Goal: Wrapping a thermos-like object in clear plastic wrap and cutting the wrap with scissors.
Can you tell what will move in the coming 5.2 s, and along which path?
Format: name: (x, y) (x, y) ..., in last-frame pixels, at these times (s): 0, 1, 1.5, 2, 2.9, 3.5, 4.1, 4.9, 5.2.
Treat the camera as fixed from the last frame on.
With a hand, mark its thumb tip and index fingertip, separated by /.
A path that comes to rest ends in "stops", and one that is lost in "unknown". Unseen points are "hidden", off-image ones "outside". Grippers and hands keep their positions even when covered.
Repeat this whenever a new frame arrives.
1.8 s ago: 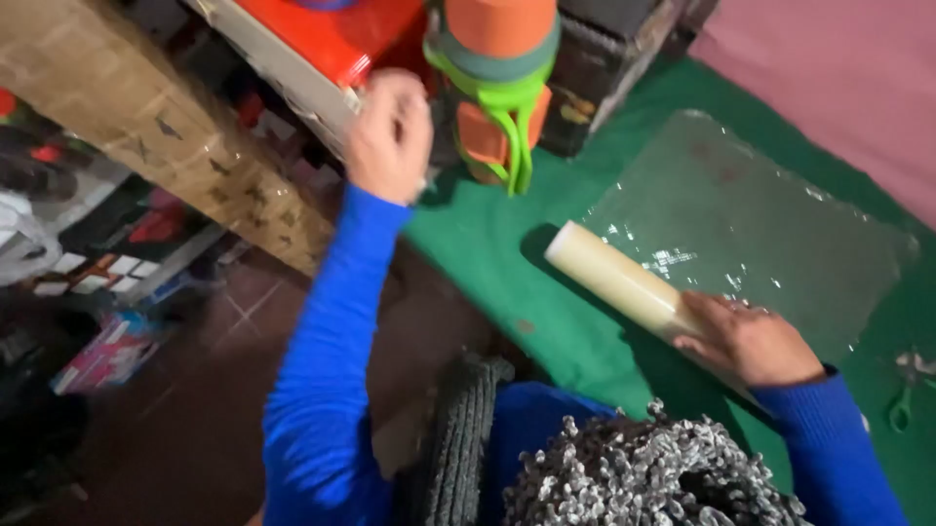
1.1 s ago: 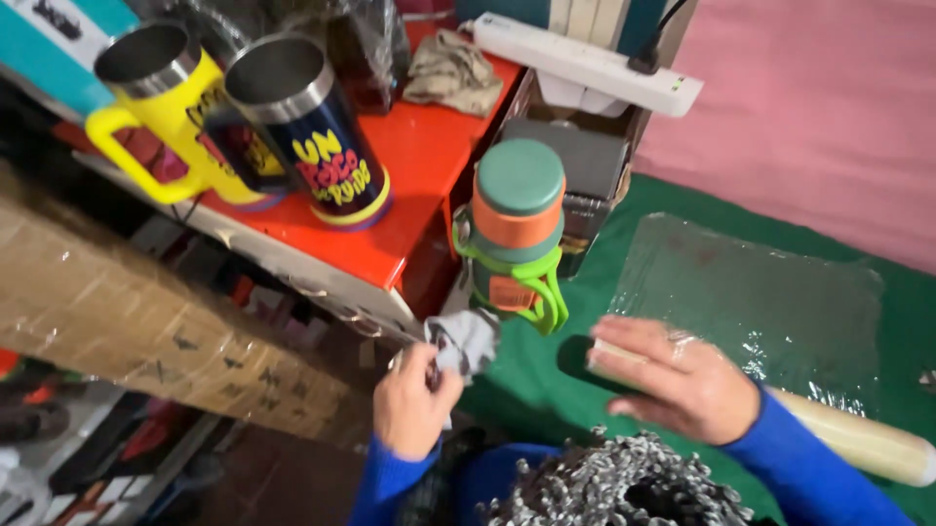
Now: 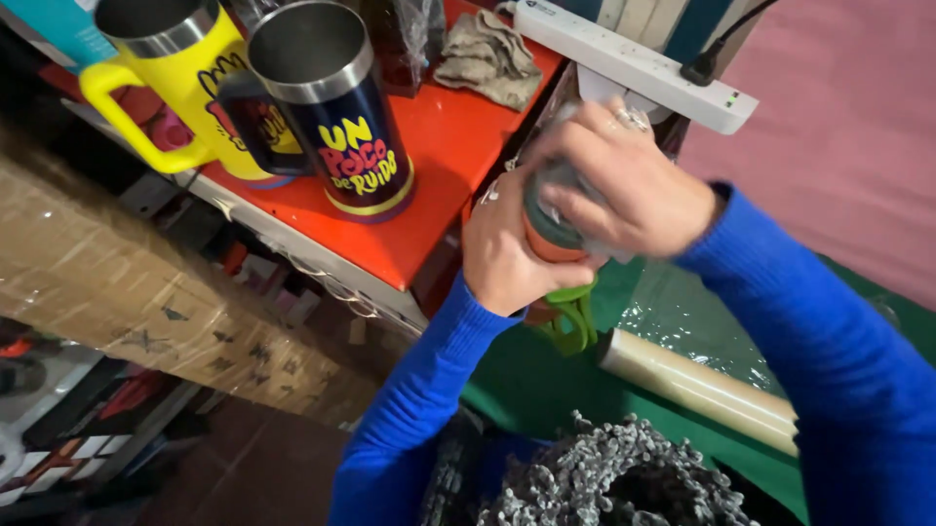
green and orange thermos: (556, 248) (567, 253) (516, 241) (455, 254) (653, 242) (736, 259) (725, 274) (717, 278) (724, 273)
gray cloth: (578, 178) (591, 164) (576, 274) (560, 280) (555, 262) (552, 249) stops
roll of clear plastic wrap: (746, 409) (746, 409) (746, 409) (746, 409) (805, 364) (793, 354) (716, 345) stops
metal straw with spoon tip: hidden hidden hidden hidden hidden (714, 294) (708, 306) (689, 294) (711, 285)
metal straw with spoon tip: hidden hidden hidden hidden hidden (712, 298) (697, 300) (679, 303) (695, 297)
left hand: (598, 263)/(538, 158) (601, 274)/(553, 178) (545, 252)/(488, 172) (452, 277)/(363, 196) (610, 222)/(591, 161) (654, 196)/(662, 191) (630, 218)/(646, 219) (620, 253)/(623, 258) (659, 268)/(671, 235)
right hand: (551, 206)/(552, 170) (583, 134)/(565, 130) (570, 277)/(565, 231) (547, 348)/(535, 306) (726, 398)/(738, 362) (740, 414)/(750, 379) (803, 347)/(856, 267) (799, 346)/(814, 270) (789, 337)/(814, 255)

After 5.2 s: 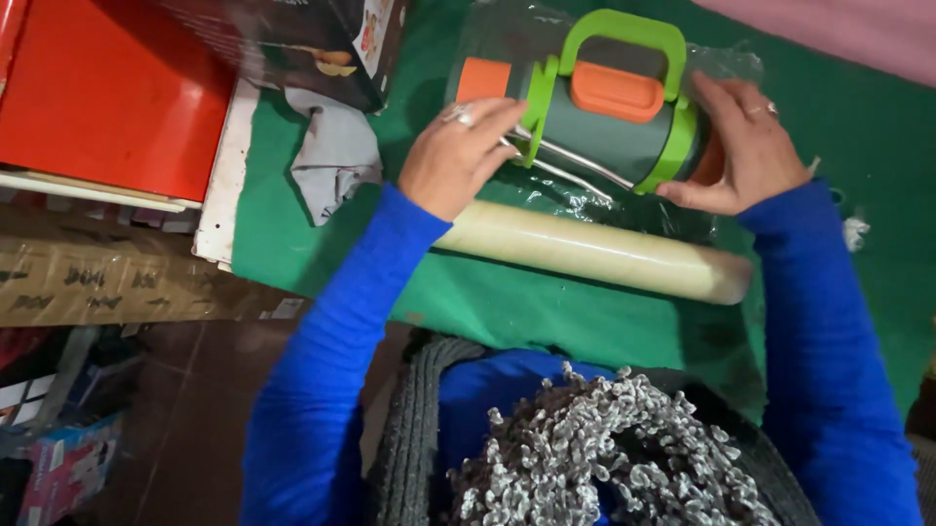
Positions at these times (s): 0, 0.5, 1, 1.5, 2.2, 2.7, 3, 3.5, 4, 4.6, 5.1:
green and orange thermos: (592, 124) (604, 109) (613, 111) (618, 108) (625, 116) (627, 121) (637, 117) (626, 116) (619, 117) (619, 127) (613, 125)
metal straw with spoon tip: (570, 156) (589, 117) (586, 126) (573, 113) (491, 138) (483, 132) (415, 97) (383, 166) (365, 207) (356, 226) (356, 226)
metal straw with spoon tip: (556, 172) (576, 153) (583, 158) (577, 150) (586, 163) (584, 166) (591, 160) (585, 149) (580, 154) (581, 165) (508, 155)
left hand: (507, 144)/(513, 93) (519, 128)/(521, 101) (527, 134)/(521, 111) (499, 120)/(490, 107) (437, 157)/(423, 145) (430, 142)/(419, 131) (363, 145)/(360, 135) (328, 202)/(318, 193) (349, 228)/(316, 215) (520, 148)/(532, 136) (448, 162)/(444, 158)
right hand: (661, 199)/(692, 85) (648, 142)/(671, 112) (652, 139)/(656, 127) (663, 127)/(662, 119) (677, 156)/(683, 132) (667, 152)/(676, 127) (667, 146)/(680, 124) (672, 149)/(676, 123) (665, 149)/(673, 124) (614, 207)/(647, 124) (625, 188)/(646, 137)

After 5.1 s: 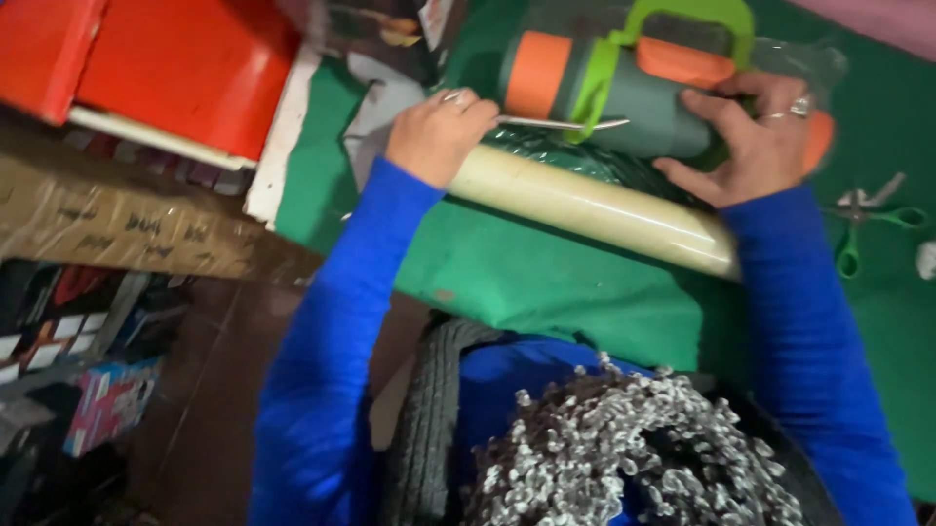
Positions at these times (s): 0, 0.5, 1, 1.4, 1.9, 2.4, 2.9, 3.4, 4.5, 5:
green and orange thermos: (661, 99) (661, 108) (662, 104) (671, 105) (669, 116) (677, 128) (673, 125) (671, 119) (667, 114) (666, 113)
roll of clear plastic wrap: (592, 209) (592, 209) (592, 209) (592, 209) (616, 227) (624, 238) (616, 256) (611, 264) (610, 278) (610, 277)
metal straw with spoon tip: (548, 123) (357, 82) (362, 100) (369, 140) (379, 195) stops
left hand: (487, 126)/(484, 120) (352, 133)/(346, 128) (349, 152)/(342, 147) (349, 199)/(339, 195) (512, 191)/(489, 154) (587, 259)/(588, 197) (578, 281)/(586, 219) (566, 281)/(594, 229) (579, 275)/(598, 251) (577, 274)/(597, 255)
right hand: (667, 167)/(696, 113) (673, 168)/(700, 117) (676, 168)/(708, 119) (684, 171)/(716, 119) (677, 174)/(706, 120) (688, 177)/(703, 128) (688, 173)/(700, 124) stops

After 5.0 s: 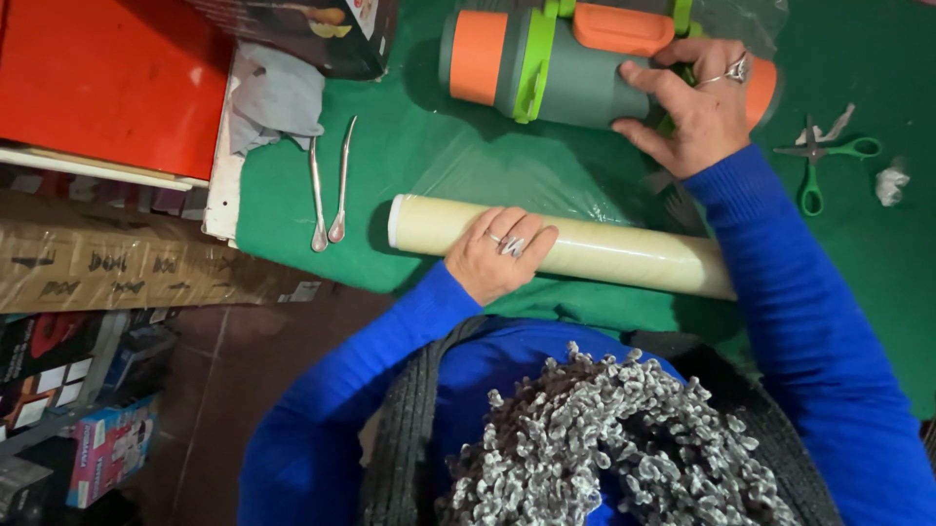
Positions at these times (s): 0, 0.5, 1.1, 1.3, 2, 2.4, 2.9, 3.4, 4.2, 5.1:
roll of clear plastic wrap: (567, 247) (566, 246) (568, 262) (567, 255) (569, 253) (567, 260) (561, 286) (570, 296) (564, 275) (564, 275)
left hand: (533, 248)/(550, 227) (535, 283)/(552, 218) (538, 286)/(544, 233) (546, 292)/(550, 240) (546, 289)/(563, 231) (555, 261)/(574, 233) (538, 310)/(570, 256) (543, 324)/(560, 266) (542, 182)/(544, 71) (522, 152)/(520, 76)
right hand: (629, 128)/(637, 79) (628, 130)/(637, 78) (628, 132)/(637, 79) (629, 131)/(636, 77) (631, 126)/(640, 71) (634, 116)/(648, 69) (630, 115)/(640, 63) (626, 124)/(637, 77) (647, 109)/(640, 79) (640, 126)/outside

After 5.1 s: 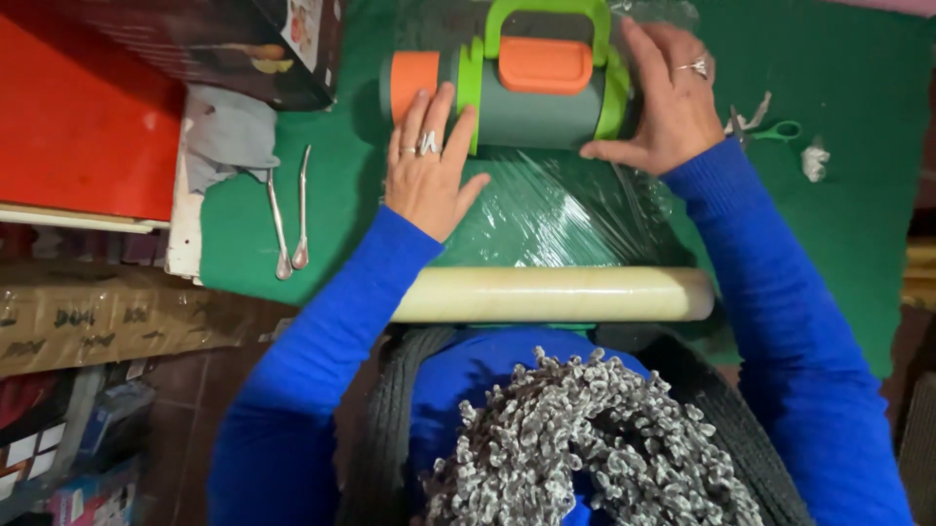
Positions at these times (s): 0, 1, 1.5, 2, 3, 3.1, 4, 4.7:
left hand: (483, 179)/(471, 109) (478, 174)/(453, 63) (477, 177)/(440, 56) (477, 178)/(443, 57) (475, 179)/(453, 65) (476, 178)/(452, 65) (476, 179)/(450, 67) (478, 169)/(421, 51)
right hand: (590, 145)/(632, 25) (557, 126)/outside (565, 123)/(608, 31) (584, 158)/(599, 96) (530, 127)/(529, 22) (530, 126)/(534, 14) (538, 137)/(537, 74) (573, 150)/(596, 15)

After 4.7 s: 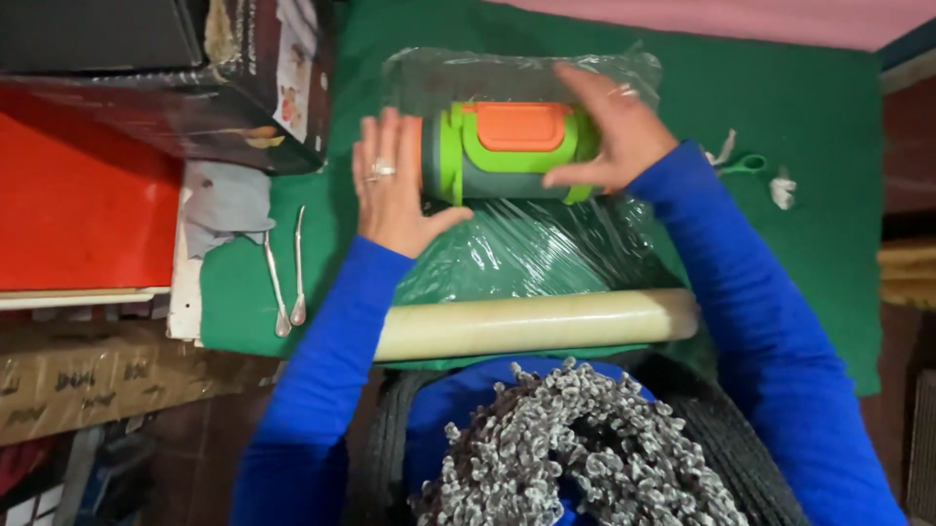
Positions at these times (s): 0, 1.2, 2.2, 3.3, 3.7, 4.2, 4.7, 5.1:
green and orange thermos: (519, 152) (532, 172) (522, 187) (525, 174) (529, 175) (530, 180) stops
left hand: (466, 216)/(404, 117) (397, 227)/(368, 169) (389, 225)/(370, 180) (440, 189)/(395, 121) (505, 207)/(489, 146) (495, 219)/(491, 157) (491, 223)/(488, 160) (489, 223)/(484, 160)
right hand: (551, 194)/(558, 76) (715, 205)/(690, 147) (663, 215)/(668, 171) (634, 224)/(666, 163) (639, 226)/(670, 164) (630, 92)/(637, 46) (598, 74)/(591, 37) (597, 73)/(603, 64)

